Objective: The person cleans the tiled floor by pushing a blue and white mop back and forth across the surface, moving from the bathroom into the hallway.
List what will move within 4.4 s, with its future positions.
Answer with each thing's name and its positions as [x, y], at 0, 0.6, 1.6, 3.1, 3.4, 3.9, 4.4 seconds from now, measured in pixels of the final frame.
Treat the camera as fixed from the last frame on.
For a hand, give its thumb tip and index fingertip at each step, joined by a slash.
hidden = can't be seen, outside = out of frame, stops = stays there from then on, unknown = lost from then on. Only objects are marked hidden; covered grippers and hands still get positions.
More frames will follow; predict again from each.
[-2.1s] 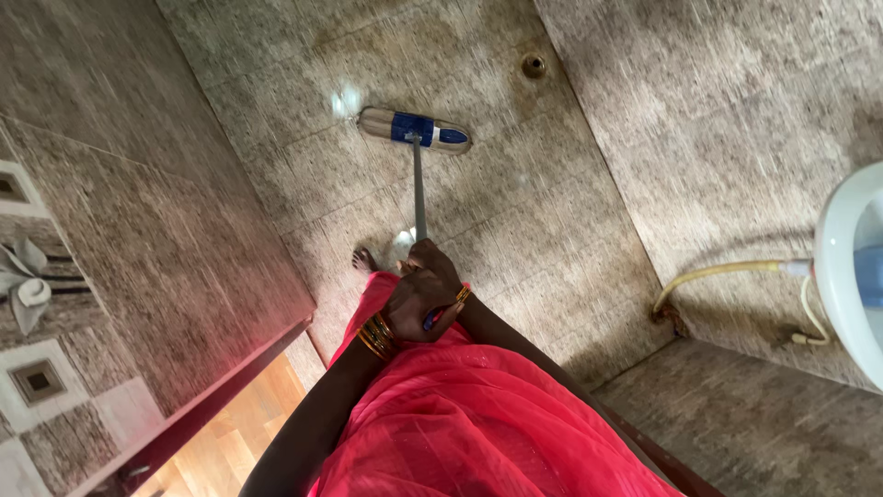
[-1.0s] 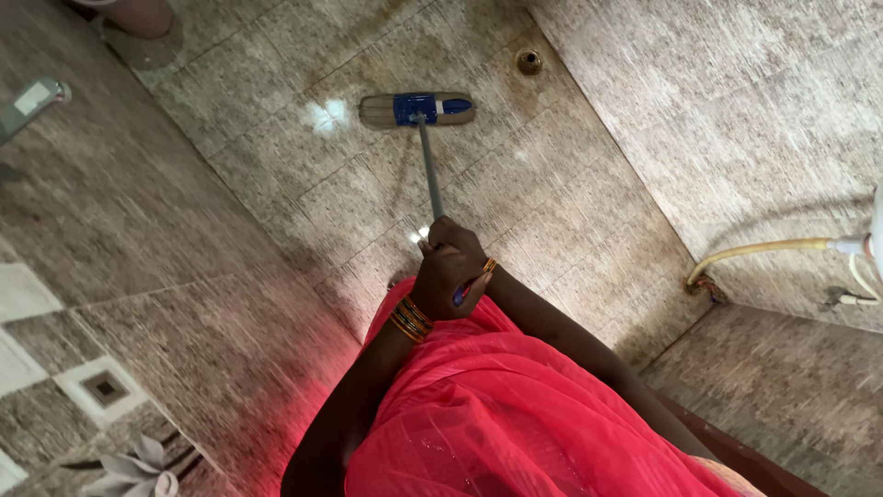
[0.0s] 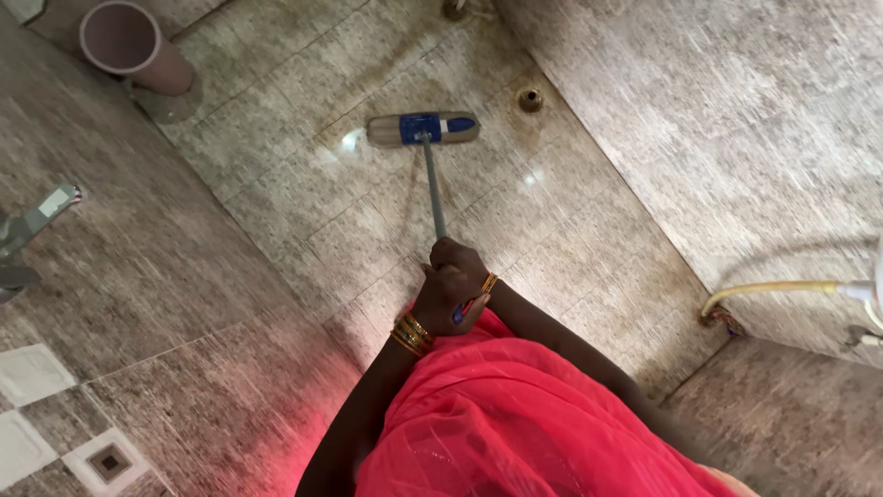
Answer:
blue and white mop with grey handle: [433, 188] [443, 130] [454, 142] [495, 155] [499, 126] [496, 147] [489, 217]
left hand: [487, 298]/[468, 306] [499, 243]/[488, 247] [503, 265]/[490, 274] [514, 266]/[506, 271] [524, 244]/[513, 248] [516, 250]/[506, 257] [521, 311]/[516, 313]
right hand: [428, 271]/[440, 267] [446, 221]/[455, 218] [448, 238]/[458, 238] [460, 233]/[473, 239] [473, 212]/[482, 214] [468, 231]/[478, 234] [465, 277]/[474, 279]

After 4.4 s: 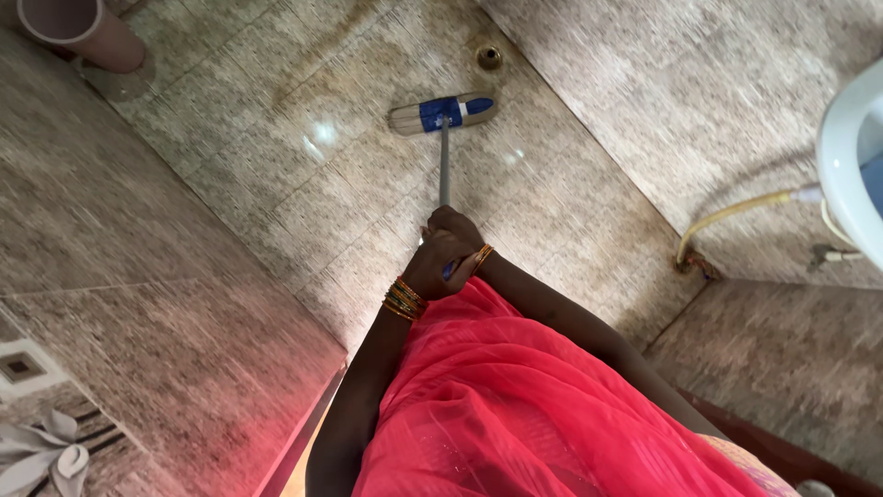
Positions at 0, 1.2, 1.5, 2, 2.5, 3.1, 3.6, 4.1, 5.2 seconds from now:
blue and white mop with grey handle: [444, 163] [450, 161] [450, 133] [442, 152] [446, 234] [444, 282] [454, 250] [471, 183] [468, 253]
left hand: [475, 257]/[470, 260] [483, 272]/[478, 274] [478, 252]/[472, 256] [471, 264]/[462, 269] [470, 348]/[460, 354] [451, 398]/[437, 404] [471, 369]/[451, 373] [480, 284]/[468, 289] [494, 376]/[484, 374]
right hand: [425, 231]/[435, 233] [434, 241]/[445, 244] [434, 220]/[443, 221] [425, 233]/[432, 232] [421, 300]/[427, 298] [407, 334]/[420, 338] [419, 312]/[436, 315] [440, 241]/[451, 248] [434, 315]/[447, 310]

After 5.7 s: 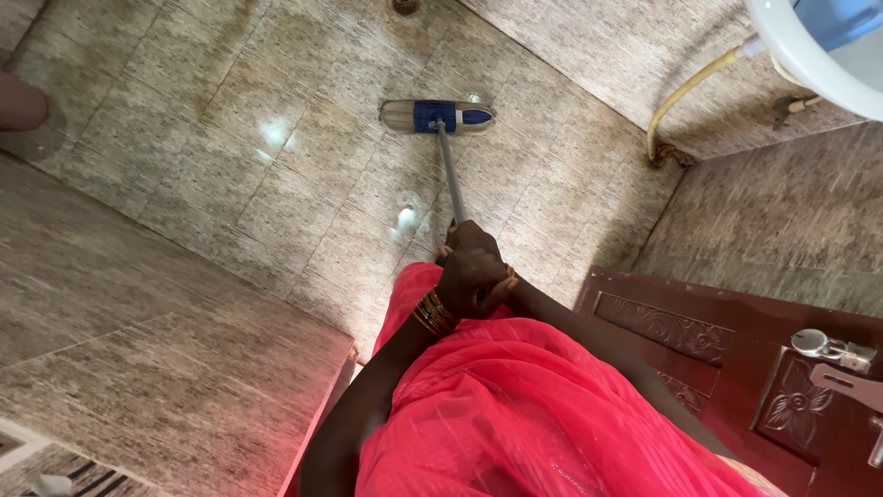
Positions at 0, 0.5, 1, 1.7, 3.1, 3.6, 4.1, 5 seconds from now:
blue and white mop with grey handle: [450, 168] [445, 129] [441, 136] [442, 172] [448, 163] [451, 194] [453, 178] [453, 176]
left hand: [513, 283]/[500, 285] [492, 228]/[481, 238] [480, 235]/[470, 248] [495, 247]/[485, 262] [510, 244]/[495, 260] [514, 273]/[501, 294] [505, 261]/[497, 276] [504, 254]/[491, 272]
right hand: [439, 248]/[450, 242] [427, 211]/[444, 212] [424, 226]/[438, 223] [426, 241]/[443, 243] [442, 236]/[456, 237] [442, 262]/[457, 261] [439, 244]/[450, 243] [441, 250]/[456, 248]

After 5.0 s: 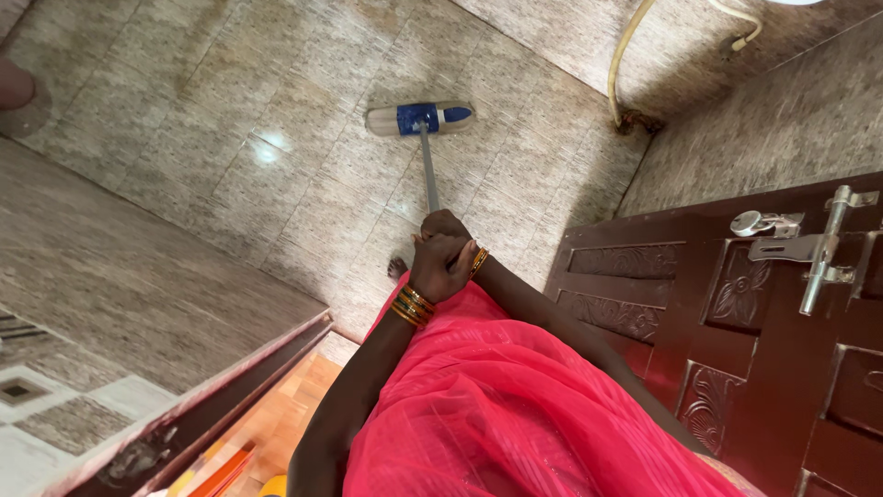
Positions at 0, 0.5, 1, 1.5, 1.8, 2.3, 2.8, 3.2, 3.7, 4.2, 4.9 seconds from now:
blue and white mop with grey handle: [428, 166] [434, 187] [439, 170] [439, 155] [447, 170] [454, 211] [446, 179] [435, 145] [425, 170] [396, 233] [359, 193]
left hand: [473, 244]/[461, 261] [488, 267]/[473, 287] [489, 260]/[470, 277] [493, 254]/[481, 264] [505, 266]/[495, 275] [539, 285]/[524, 302] [527, 274]/[517, 285] [506, 244]/[495, 252] [494, 261]/[485, 270] [493, 320]/[486, 332] [467, 275]/[463, 281]
right hand: [417, 240]/[431, 238] [424, 253]/[438, 253] [434, 245]/[445, 245] [431, 235]/[446, 238] [439, 249]/[457, 251] [457, 276]/[479, 282] [450, 252]/[471, 257] [443, 230]/[456, 230] [429, 255]/[439, 254] [415, 320]/[432, 322] [404, 279]/[419, 278]

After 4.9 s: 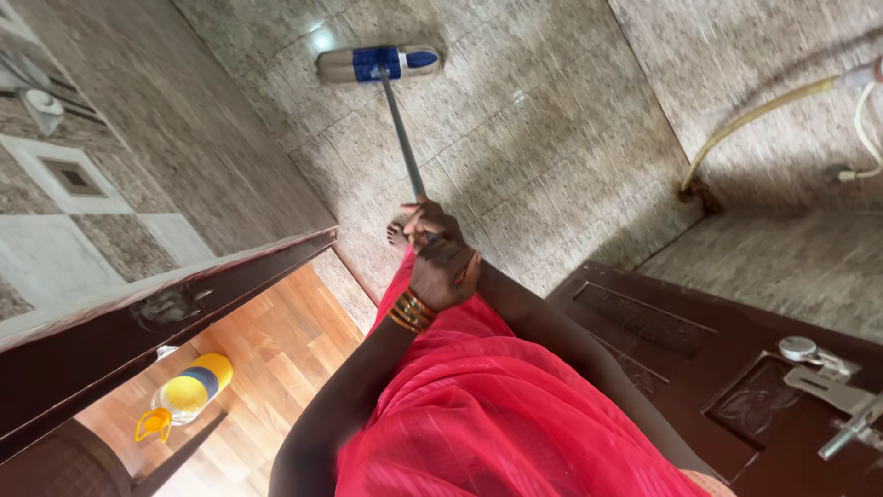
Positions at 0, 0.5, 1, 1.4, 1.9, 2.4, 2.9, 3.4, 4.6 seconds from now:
blue and white mop with grey handle: [403, 134] [391, 109] [390, 155] [388, 161] [373, 118] [379, 143] [391, 183] [386, 164] [388, 161]
left hand: [476, 257]/[470, 261] [477, 223]/[470, 226] [497, 259]/[486, 268] [497, 274]/[490, 281] [455, 219]/[448, 226] [473, 245]/[467, 253] [506, 291]/[497, 288] [491, 269]/[483, 273] [458, 256]/[459, 260]
right hand: [409, 237]/[423, 243] [413, 215]/[418, 206] [416, 253]/[422, 251] [417, 253]/[426, 253] [391, 210]/[402, 205] [401, 244]/[414, 234] [426, 271]/[428, 250] [409, 237]/[425, 236] [391, 233]/[404, 228]

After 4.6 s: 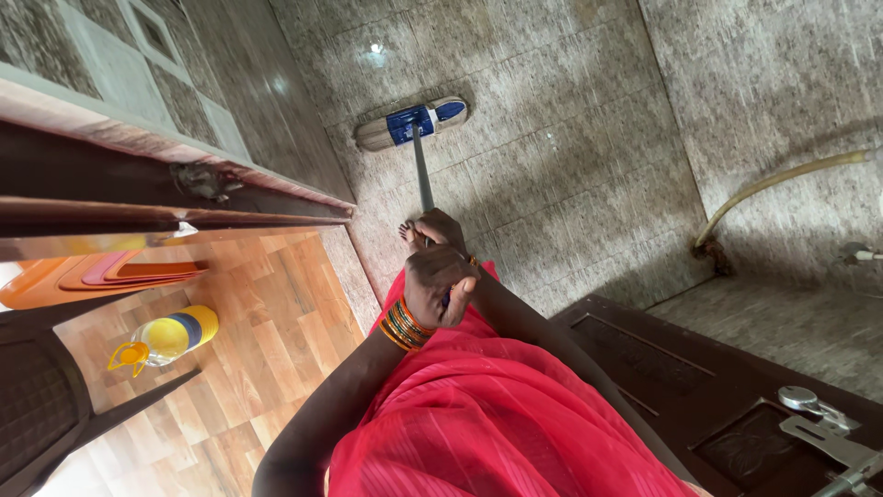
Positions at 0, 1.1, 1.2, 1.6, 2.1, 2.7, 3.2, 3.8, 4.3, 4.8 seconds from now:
blue and white mop with grey handle: [422, 168] [429, 153] [430, 159] [432, 161] [435, 113] [443, 131] [445, 142] [431, 103] [444, 141] [502, 188]
left hand: [472, 275]/[472, 279] [502, 253]/[497, 236] [504, 247]/[501, 235] [499, 258]/[491, 250] [475, 222]/[466, 218] [483, 237]/[478, 235] [466, 233]/[459, 237] [446, 191]/[439, 196] [457, 216]/[441, 222] [510, 273]/[499, 274]
right hand: [407, 236]/[421, 234] [419, 213]/[431, 213] [420, 218]/[432, 218] [421, 225]/[431, 226] [422, 179]/[429, 179] [433, 190]/[435, 196] [426, 209]/[433, 207] [409, 173]/[416, 163] [428, 189]/[427, 183] [462, 220]/[471, 227]

